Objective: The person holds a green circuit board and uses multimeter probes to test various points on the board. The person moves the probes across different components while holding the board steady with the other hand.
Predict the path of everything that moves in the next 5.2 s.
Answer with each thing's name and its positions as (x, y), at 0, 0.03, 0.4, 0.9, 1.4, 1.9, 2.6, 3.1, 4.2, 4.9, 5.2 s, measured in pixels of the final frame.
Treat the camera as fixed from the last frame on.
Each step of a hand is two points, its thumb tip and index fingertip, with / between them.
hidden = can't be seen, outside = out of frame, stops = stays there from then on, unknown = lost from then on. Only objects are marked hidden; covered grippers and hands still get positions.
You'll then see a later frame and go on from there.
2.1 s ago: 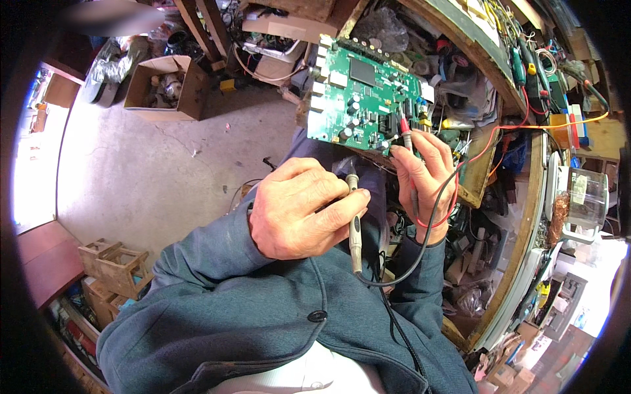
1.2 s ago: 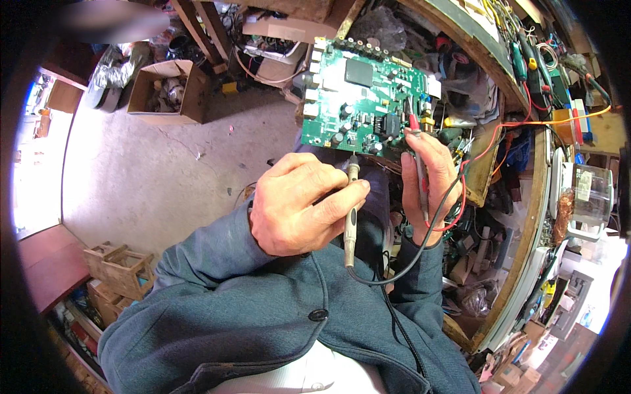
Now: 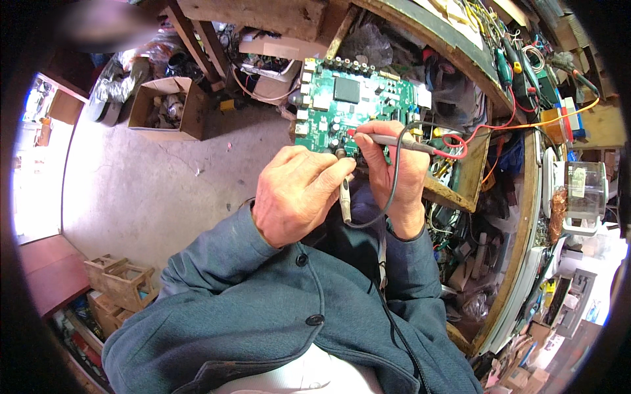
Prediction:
red-tipped multimeter probe with red lead: (390, 141) (390, 140) (389, 143) (371, 144) (392, 158) (385, 163) (367, 166) (393, 173) (390, 174) (385, 176) (384, 175)
gray multimeter probe with black lead: (343, 187) (344, 186) (343, 188) (329, 181) (312, 138) (314, 135) (302, 138) (311, 137) (315, 134) (304, 139) (306, 140)
left hand: (340, 185)/(351, 163) (341, 185)/(351, 164) (336, 184)/(351, 162) (335, 179)/(343, 158) (328, 147)/(328, 130) (329, 144)/(330, 127) stops
right hand: (354, 136)/(363, 131) (354, 136)/(363, 131) (355, 138)/(362, 134) (347, 141)/(356, 136) (360, 149)/(364, 145) (355, 151)/(359, 144) (350, 154)/(353, 144) (366, 155)/(372, 151) (364, 157)/(371, 152) stops

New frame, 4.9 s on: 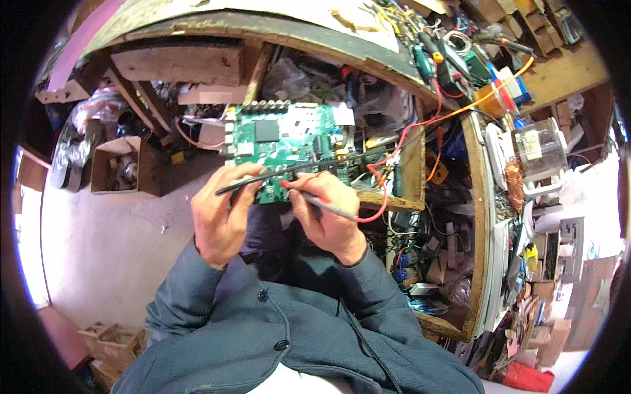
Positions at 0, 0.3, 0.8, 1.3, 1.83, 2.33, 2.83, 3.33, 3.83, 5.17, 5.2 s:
red-tipped multimeter probe with red lead: (318, 202) (317, 201) (327, 199) (329, 198) (322, 190) (317, 192) (339, 191) (343, 184) (336, 190) (326, 191) (327, 191)
gray multimeter probe with black lead: (238, 185) (239, 186) (249, 182) (248, 182) (251, 197) (243, 202) (253, 202) (274, 214) hidden (269, 216) (269, 215)
left hand: (255, 183)/(255, 167) (257, 183)/(257, 168) (265, 183)/(263, 168) (264, 184)/(264, 167) (266, 201)/(265, 186) (261, 200)/(261, 186) (267, 200)/(267, 184) (277, 207)/(281, 190) unknown
right hand: (293, 191)/(295, 184) (294, 191)/(296, 185) (297, 190)/(300, 183) (300, 187)/(301, 182) (298, 185)/(295, 173) (295, 185)/(293, 174) (313, 181)/(312, 171) (312, 179)/(316, 173) (304, 181)/(309, 176) (299, 183)/(304, 176) (298, 183)/(303, 177)

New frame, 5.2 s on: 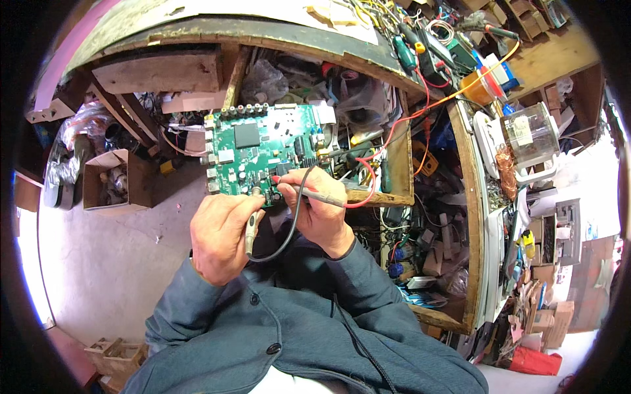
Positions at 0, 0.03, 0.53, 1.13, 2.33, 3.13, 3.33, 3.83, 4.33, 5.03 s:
red-tipped multimeter probe with red lead: (309, 193) (309, 193) (310, 190) (317, 184) (309, 186) (321, 183) (319, 184) (314, 185) (316, 185) (292, 201)
gray multimeter probe with black lead: (252, 223) (253, 222) (253, 222) (260, 222) (260, 220) (259, 213) (257, 211) (256, 212) (264, 216) (270, 229)
left hand: (257, 216)/(260, 200) (257, 216)/(260, 200) (260, 216)/(261, 197) (263, 216)/(265, 200) (264, 214)/(269, 197) (264, 207)/(266, 190) (264, 207)/(266, 186) (263, 206)/(264, 188) (268, 209)/(271, 192) (268, 221)/(273, 201)
right hand: (281, 186)/(285, 179) (280, 187)/(285, 180) (282, 186)/(284, 179) (285, 182)/(290, 176) (281, 181)/(284, 176) (289, 180)/(293, 175) (287, 182)/(292, 177) (281, 184)/(288, 178) (287, 181)/(292, 176) (283, 200)/(268, 182)

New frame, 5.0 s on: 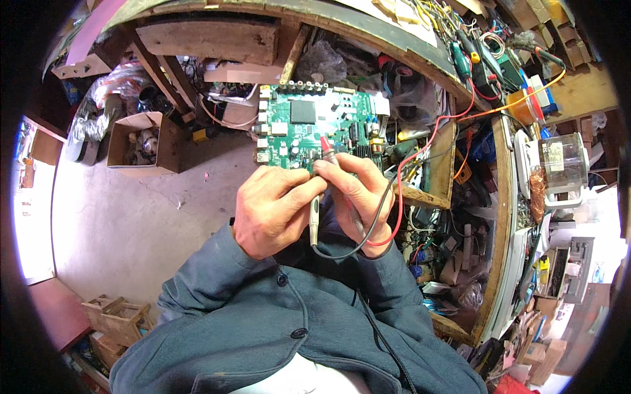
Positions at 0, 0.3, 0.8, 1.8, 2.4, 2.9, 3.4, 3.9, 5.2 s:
red-tipped multimeter probe with red lead: (341, 185) (333, 188) (341, 190) (413, 159) (407, 161) (409, 167) (412, 167) (411, 168) (406, 168)
gray multimeter probe with black lead: (314, 210) (314, 215) (332, 216) (422, 153) (425, 160) (427, 167) (429, 168) (429, 169) (422, 168)
left hand: (312, 201)/(324, 182) (311, 205)/(321, 185) (314, 208)/(329, 187) (270, 159)/(261, 133) (265, 157)/(258, 131) (260, 157)/(250, 127) (258, 155)/(252, 127) (257, 156)/(254, 130) (258, 160)/(254, 136)
right hand: (330, 182)/(322, 162) (322, 189)/(313, 166) (324, 187)/(325, 171) (398, 152)/(400, 142) (396, 164)/(397, 152) (398, 170)/(399, 161) (399, 173)/(400, 161) (400, 173)/(401, 164) (394, 174)/(393, 162)

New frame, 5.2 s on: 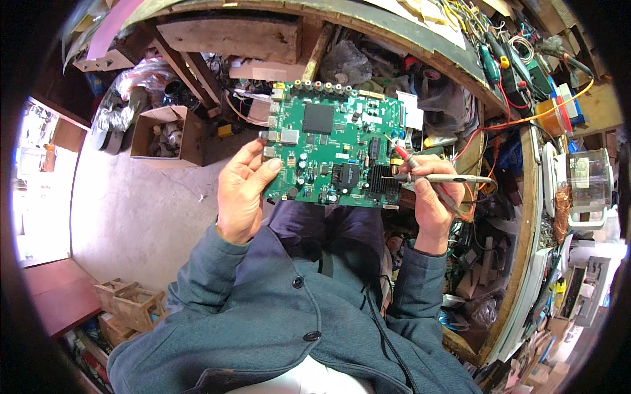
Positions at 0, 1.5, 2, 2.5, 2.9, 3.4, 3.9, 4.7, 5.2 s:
green circuit board: (333, 144) hidden (328, 151) (328, 152) (328, 151) (329, 151) (332, 143) (335, 154) (333, 167)
red-tipped multimeter probe with red lead: (428, 178) (429, 175) (429, 177) (427, 177) (427, 178) (429, 177) (447, 175) (439, 172) (435, 174)
right hand: (415, 183)/(415, 170) (431, 173)/(418, 157) (431, 174)/(416, 158) (427, 175)/(416, 160) (428, 175)/(414, 160) (428, 174)/(416, 159) (459, 173)/(441, 153) (447, 171)/(431, 154) (441, 171)/(426, 155)

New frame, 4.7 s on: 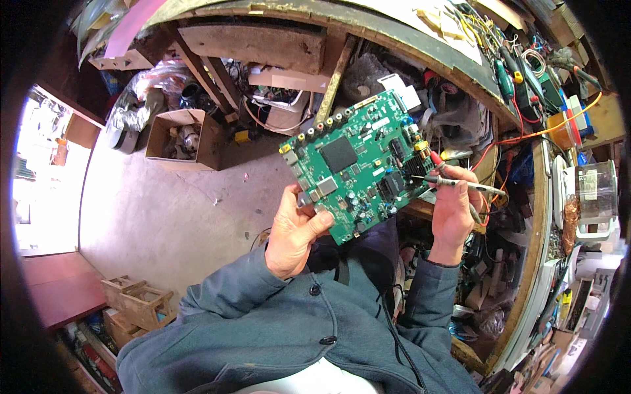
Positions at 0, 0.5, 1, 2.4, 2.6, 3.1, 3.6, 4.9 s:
green circuit board: (357, 165) (355, 177) (354, 176) (358, 166) (358, 166) (354, 162) (349, 165) (346, 151)
left hand: (330, 216)/(314, 180) (338, 232)/(320, 187) (311, 198)/(322, 185) (333, 210)/(337, 187) (331, 209)/(335, 187) (322, 209)/(328, 189) (326, 214)/(331, 194) (302, 189)/(313, 170)
right hand: (463, 184)/(448, 167) (458, 184)/(444, 168) (452, 182)/(440, 167) stops

